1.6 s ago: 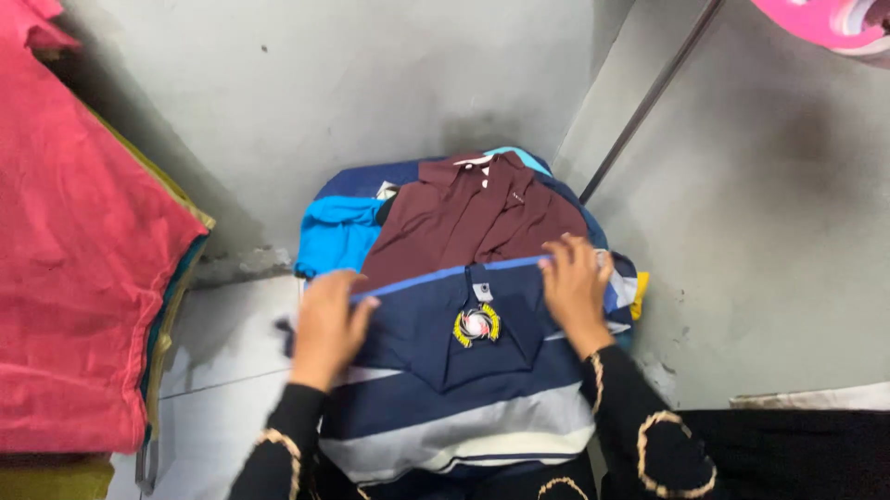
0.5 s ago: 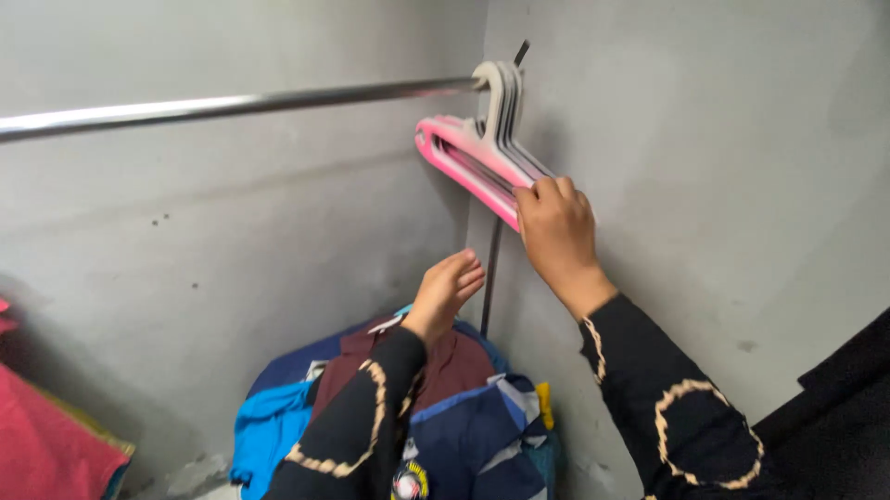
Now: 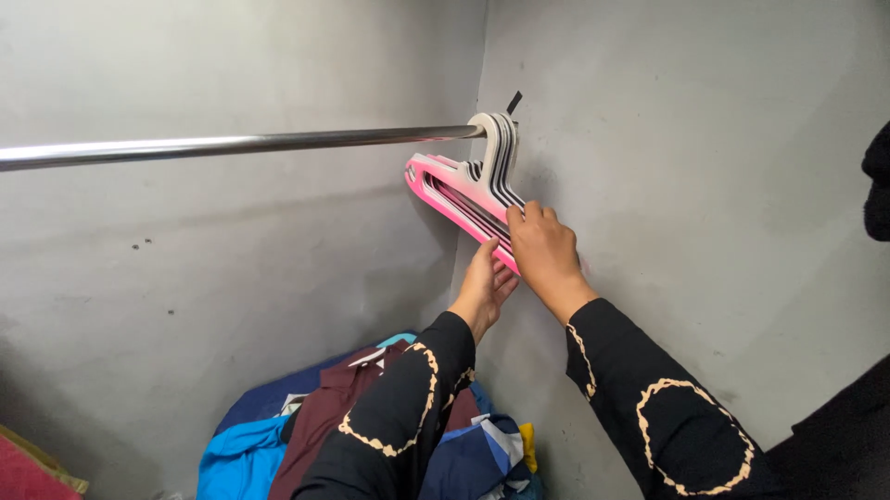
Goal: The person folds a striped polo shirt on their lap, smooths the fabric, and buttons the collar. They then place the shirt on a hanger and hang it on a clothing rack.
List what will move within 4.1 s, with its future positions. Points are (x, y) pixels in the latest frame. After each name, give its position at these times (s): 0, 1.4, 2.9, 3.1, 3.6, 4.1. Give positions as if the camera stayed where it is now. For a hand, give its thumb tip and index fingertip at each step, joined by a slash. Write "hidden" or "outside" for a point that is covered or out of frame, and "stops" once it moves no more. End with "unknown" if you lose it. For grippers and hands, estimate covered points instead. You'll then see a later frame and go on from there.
navy, blue and gray striped polo shirt: (470, 464) (470, 464) (470, 464) outside outside outside
pink and white plastic hanger: (481, 199) (338, 460) (414, 471) (455, 463) (443, 479) outside
left hand: (496, 233)/(496, 254) outside/(229, 499) outside outside outside outside
right hand: (518, 233)/(520, 221) (405, 441)/(400, 432) (425, 487)/(415, 473) (456, 482)/(448, 471) (445, 491)/(434, 489) outside

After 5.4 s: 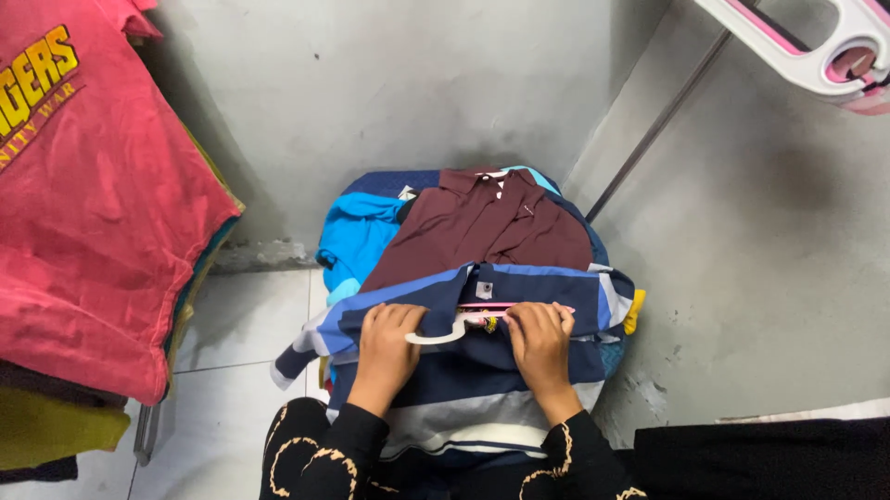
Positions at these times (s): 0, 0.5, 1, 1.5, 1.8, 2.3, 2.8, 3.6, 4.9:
navy, blue and gray striped polo shirt: (466, 367) (465, 368) (461, 373) (457, 366) (457, 369) (459, 372) (457, 379) (456, 377) (449, 373)
pink and white plastic hanger: (466, 315) (462, 318) (450, 331) (446, 328) (440, 344) (445, 358) (448, 353) (457, 352) (451, 344)
left hand: (417, 333)/(428, 310) (419, 334)/(429, 315) (412, 345)/(429, 322) (404, 347)/(416, 324) (392, 366)/(413, 336) (409, 367)/(420, 346) (403, 371)/(420, 347) (410, 372)/(429, 346) (408, 369)/(427, 340)
right hand: (504, 317)/(505, 314) (494, 320)/(496, 320) (490, 331)/(496, 322) (498, 369)/(489, 351) (530, 353)/(538, 322) (563, 359)/(550, 328) (558, 361)/(544, 329) (535, 362)/(528, 328) (489, 353)/(479, 339)

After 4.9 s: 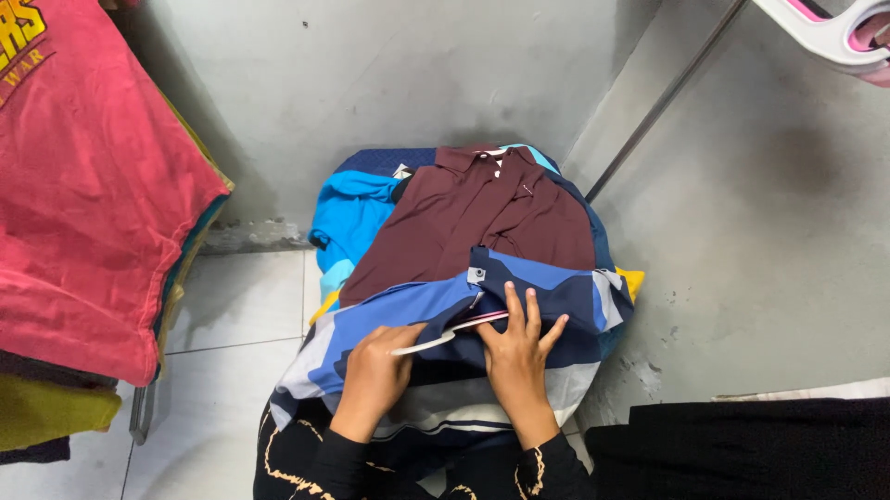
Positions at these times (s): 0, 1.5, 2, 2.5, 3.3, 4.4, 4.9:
navy, blue and gray striped polo shirt: (448, 358) (449, 356) (449, 354) (449, 353) (456, 371) (468, 366) (460, 362)
pink and white plastic hanger: (451, 329) (447, 316) (448, 321) (450, 323) (460, 320) (523, 292) (514, 294)
left hand: (406, 355)/(426, 326) (400, 348)/(416, 320) (398, 352)/(416, 323) (399, 354)/(417, 326) (401, 350)/(420, 312) (380, 335)/(385, 278) (367, 315)/(364, 305)
right hand: (489, 338)/(479, 324) (458, 404)/(469, 386) (476, 375)/(483, 356) (473, 374)/(479, 358) (564, 329)/(543, 304) (581, 317)/(600, 278) (585, 321)/(593, 281)

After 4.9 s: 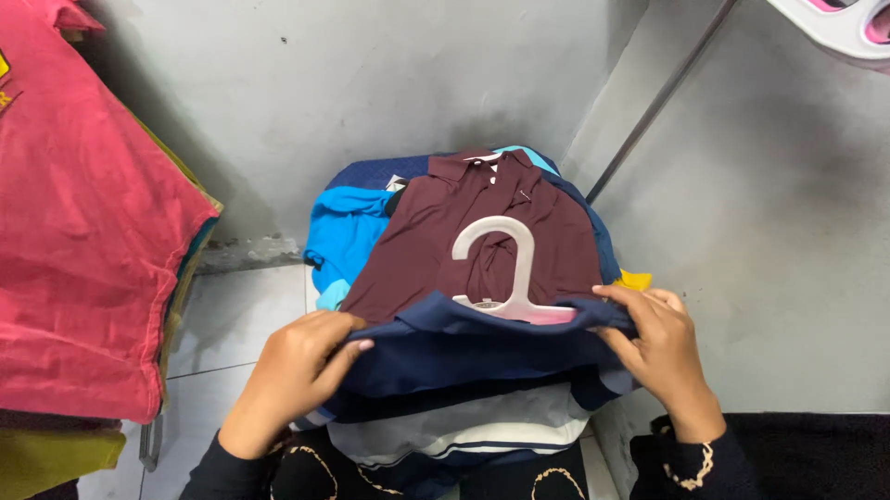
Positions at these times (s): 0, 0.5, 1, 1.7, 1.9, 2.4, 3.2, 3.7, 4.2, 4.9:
navy, blue and gray striped polo shirt: (466, 385) (464, 322) (466, 336) (467, 333) (464, 333) (466, 336) (473, 330) stops
pink and white plastic hanger: (517, 307) (484, 173) (475, 192) stops
left hand: (364, 346)/(360, 336) (371, 218)/(364, 207) (382, 221)/(373, 225) (338, 239)/(335, 237) (335, 244)/(332, 236) (389, 238)/(383, 229) (483, 325)/(461, 275) (451, 317)/(417, 278) (428, 315)/(401, 285) (481, 294)/(453, 257)
right hand: (593, 330)/(599, 289) (540, 207)/(547, 188) (528, 223)/(536, 209) (599, 209)/(602, 217) (585, 203)/(591, 206) (527, 213)/(534, 205) (482, 308)/(506, 268) (545, 304)/(575, 281) (540, 304)/(565, 275) (535, 254)/(542, 229)

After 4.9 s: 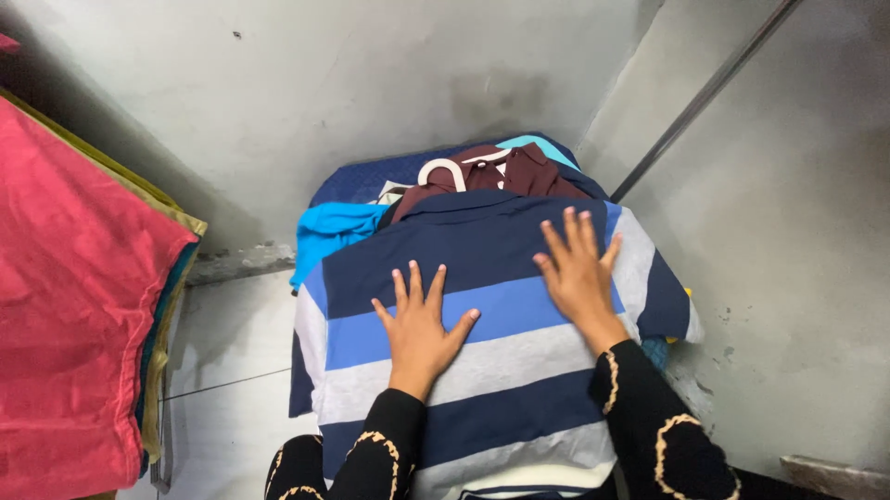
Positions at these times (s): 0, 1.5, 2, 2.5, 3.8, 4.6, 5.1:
navy, blue and gray striped polo shirt: (470, 337) (450, 371) (441, 391) (463, 444) (479, 350) (464, 346) (477, 356)
pink and white plastic hanger: (459, 187) (424, 302) (466, 358) (470, 426) (461, 265) stops
left hand: (478, 314)/(443, 270) (477, 353)/(427, 322) (462, 479)/(445, 383) outside/(431, 447) (387, 396)/(348, 381) (348, 416)/(347, 420) (339, 423)/(335, 437)
right hand: (538, 258)/(544, 227) (517, 423)/(516, 399) (543, 269)/(524, 217) (590, 294)/(593, 273) (602, 339)/(605, 373) (571, 350)/(578, 345) (621, 355)/(626, 354)

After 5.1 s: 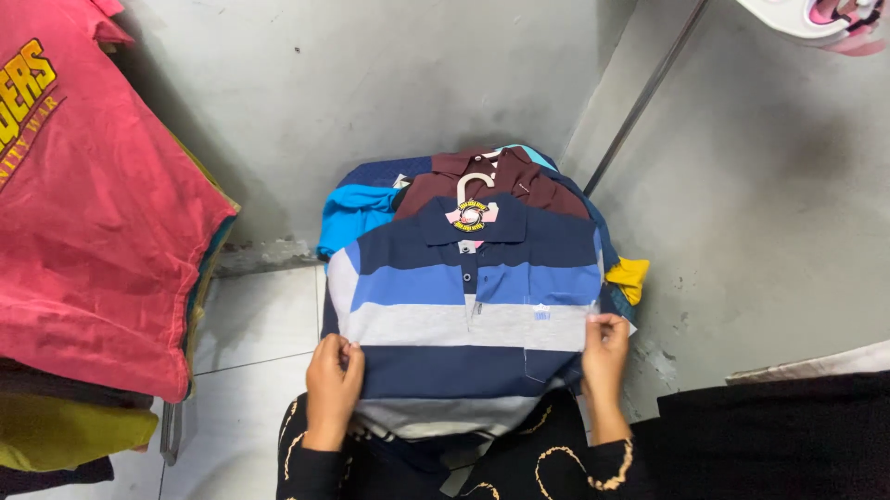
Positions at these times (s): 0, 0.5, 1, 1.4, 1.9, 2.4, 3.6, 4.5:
navy, blue and gray striped polo shirt: (470, 319) (475, 347) (470, 339) stops
left hand: (355, 348)/(351, 360) (369, 380)/(357, 360) (467, 326)/(461, 290) (468, 329)/(461, 292) (469, 327)/(461, 290) (470, 323)/(462, 287) (462, 326)/(462, 292) (471, 332)/(467, 295)
right hand: (590, 322)/(595, 321) (597, 347)/(606, 337) (492, 288)/(475, 274) (476, 263)/(464, 241) (501, 194)/(497, 182) (485, 231)/(477, 226) (469, 272)/(464, 263) (476, 324)/(482, 290)

